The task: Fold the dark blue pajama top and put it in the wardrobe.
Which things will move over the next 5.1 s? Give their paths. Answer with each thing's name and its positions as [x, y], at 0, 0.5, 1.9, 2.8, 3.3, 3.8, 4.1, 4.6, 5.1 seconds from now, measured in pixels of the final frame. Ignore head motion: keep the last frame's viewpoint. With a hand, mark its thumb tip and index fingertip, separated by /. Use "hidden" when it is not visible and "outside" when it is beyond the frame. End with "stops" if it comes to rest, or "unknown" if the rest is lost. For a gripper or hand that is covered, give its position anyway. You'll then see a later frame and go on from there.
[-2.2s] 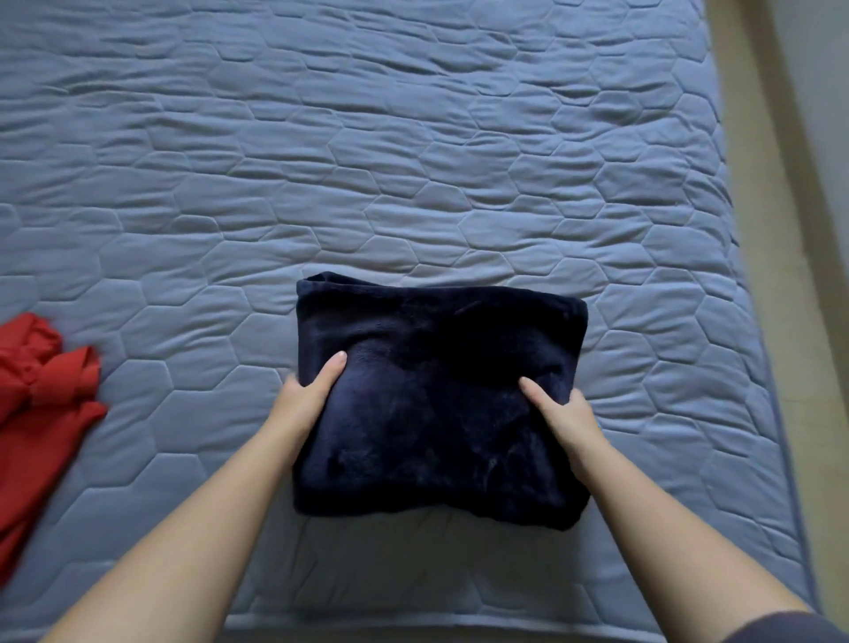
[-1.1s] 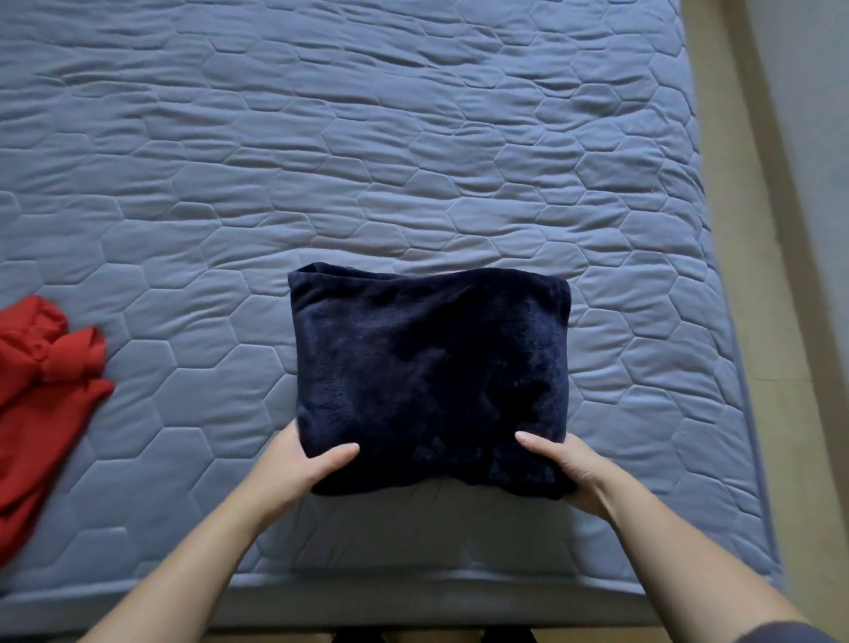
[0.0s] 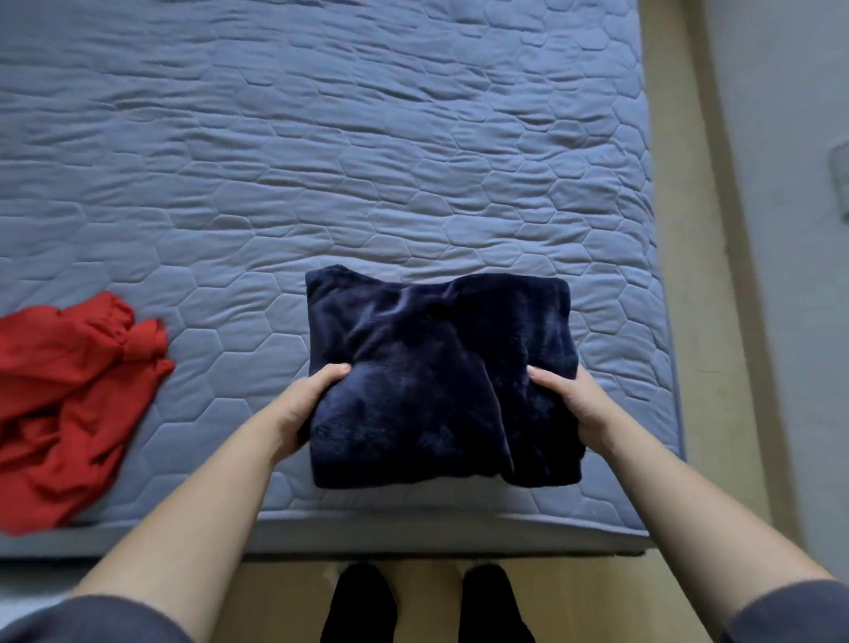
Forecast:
left hand: [353, 367]/[366, 380] outside unknown
right hand: [524, 371]/[523, 351] [666, 595]/[589, 432] unknown

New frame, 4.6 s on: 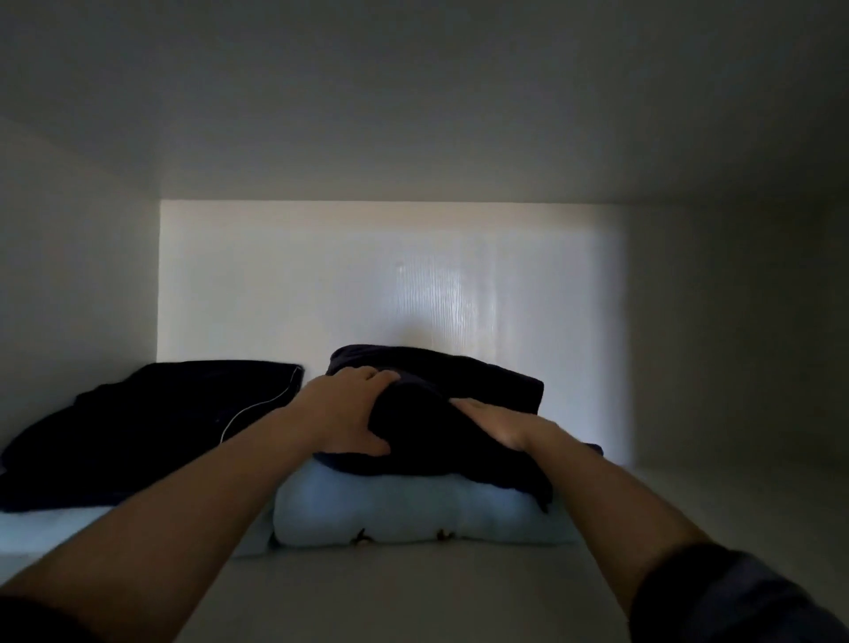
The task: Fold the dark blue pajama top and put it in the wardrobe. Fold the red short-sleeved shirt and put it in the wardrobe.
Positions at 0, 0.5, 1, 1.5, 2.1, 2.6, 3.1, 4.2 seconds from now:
left hand: [393, 446]/[401, 365] [396, 459]/[404, 386] [417, 387]/[383, 398] [380, 486]/[380, 414] unknown
right hand: [449, 398]/[447, 400] [428, 406]/[427, 387] [462, 424]/[459, 402] [486, 465]/[491, 434] unknown

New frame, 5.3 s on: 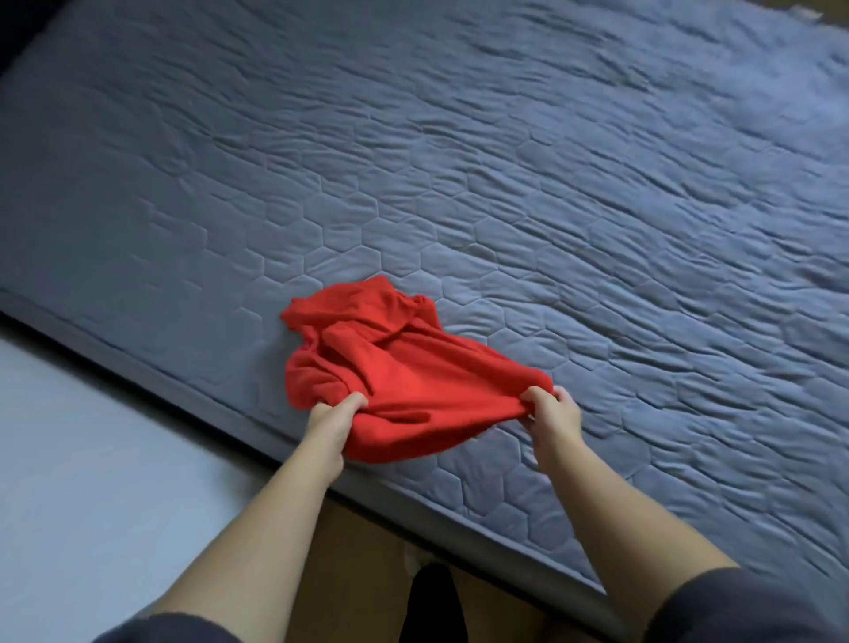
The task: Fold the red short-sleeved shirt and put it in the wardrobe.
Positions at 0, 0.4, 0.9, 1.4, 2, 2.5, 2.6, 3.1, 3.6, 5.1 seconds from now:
red short-sleeved polo shirt: [398, 371] [635, 498] hidden hidden hidden hidden hidden hidden hidden hidden
left hand: [367, 396]/[355, 397] [528, 450]/[445, 410] unknown
right hand: [520, 399]/[529, 394] [841, 531]/outside outside unknown

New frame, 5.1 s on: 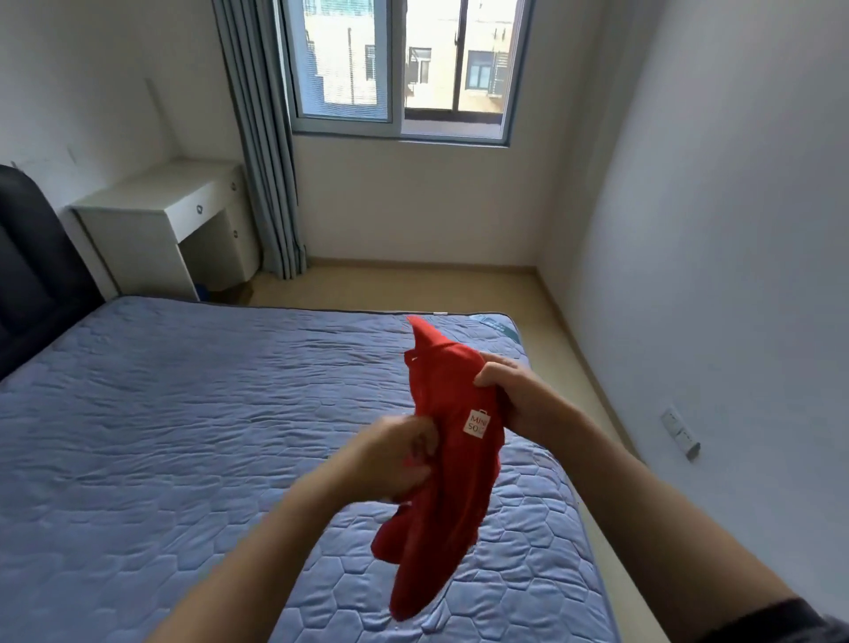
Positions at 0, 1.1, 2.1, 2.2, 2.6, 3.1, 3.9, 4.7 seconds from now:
red short-sleeved polo shirt: [448, 457] [509, 434] [445, 477] [436, 468] [473, 445] [475, 509] [441, 588] [437, 584]
left hand: [413, 455]/[425, 455] [425, 294]/[433, 315] [364, 347]/[385, 322] [371, 328]/[363, 326] [399, 352]/[376, 362] [406, 408]/[399, 417] outside [354, 581]/[346, 579]
right hand: [469, 386]/[447, 367] [571, 382]/[557, 385] [578, 347]/[560, 353] [576, 349]/[564, 355] [572, 351]/[572, 366] [540, 403]/[533, 410] outside/[533, 635] [460, 592]/[464, 573]

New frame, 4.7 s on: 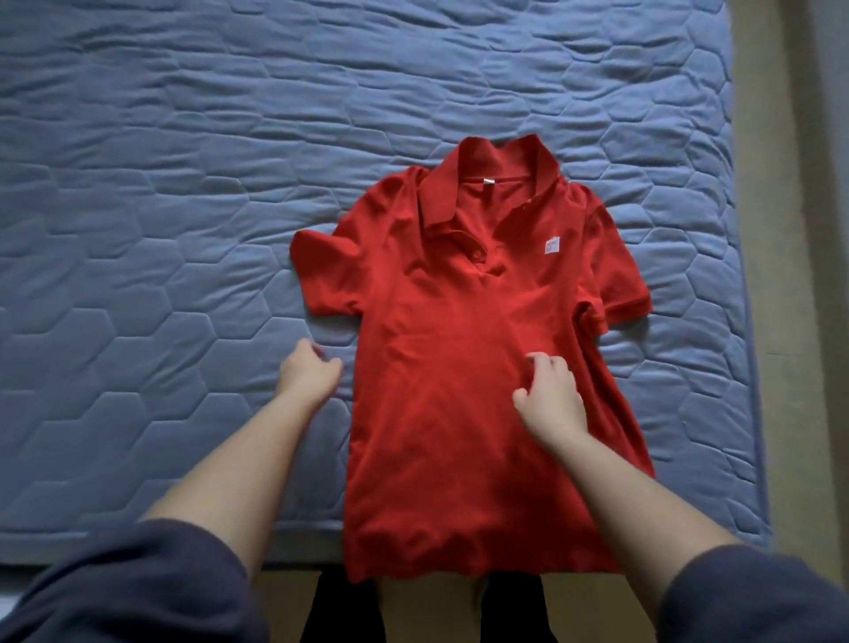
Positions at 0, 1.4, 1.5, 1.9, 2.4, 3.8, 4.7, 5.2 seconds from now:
red short-sleeved polo shirt: [478, 371] [465, 360] [463, 360] [467, 371] [467, 348] [466, 350] [496, 363] [470, 359]
left hand: [331, 362]/[320, 355] [274, 256]/[274, 278] [286, 277]/[253, 265] [504, 336]/[502, 294] [569, 327]/[556, 277] [565, 413]/[571, 364] [532, 362]/[533, 315] [295, 298]/[247, 284]
right hand: [521, 390]/[528, 358] [377, 299]/[380, 263] [437, 292]/[443, 258] [622, 298]/[616, 307] [700, 241]/[711, 250] [663, 575]/[665, 581] [588, 322]/[573, 323] [434, 326]/[414, 296]

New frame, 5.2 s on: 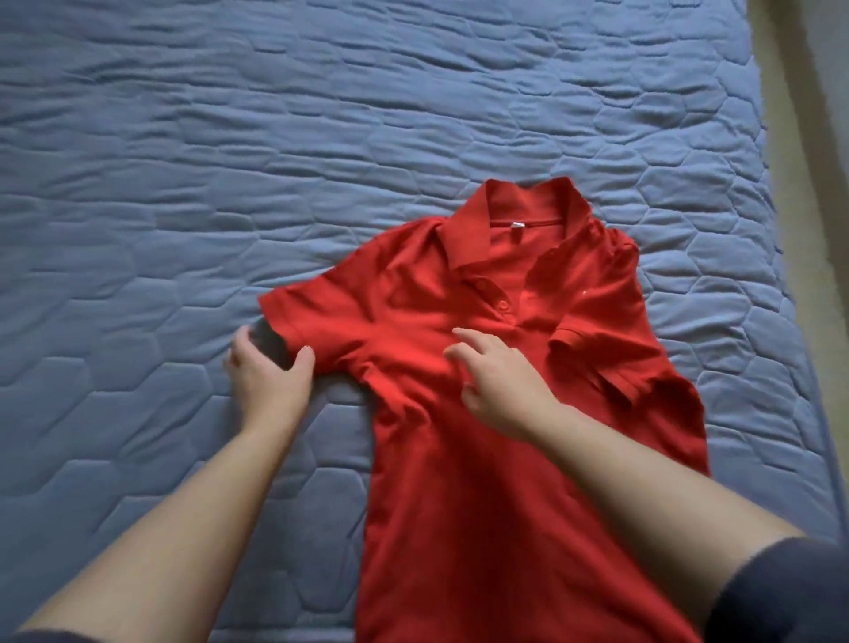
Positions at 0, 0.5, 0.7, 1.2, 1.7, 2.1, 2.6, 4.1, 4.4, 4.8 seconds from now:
red short-sleeved polo shirt: [511, 424] [509, 425] [535, 440] [549, 450] [538, 410] [534, 388] [527, 372] [532, 431] [551, 442] [652, 359]
left hand: [307, 349]/[252, 331] [383, 314]/[375, 300] [511, 410]/[500, 393] [458, 421]/[453, 385] [483, 285]/[510, 264] [437, 278]/[442, 258] [470, 288]/[456, 242] outside/[364, 642] outside [370, 284]/[391, 288]
right hand: [468, 384]/[443, 349] [459, 352]/[457, 324] [572, 365]/[568, 344] [642, 417]/[638, 391] [586, 294]/[570, 268] [516, 227]/[521, 235] [508, 189]/[500, 186] outside/[737, 616] outside outside

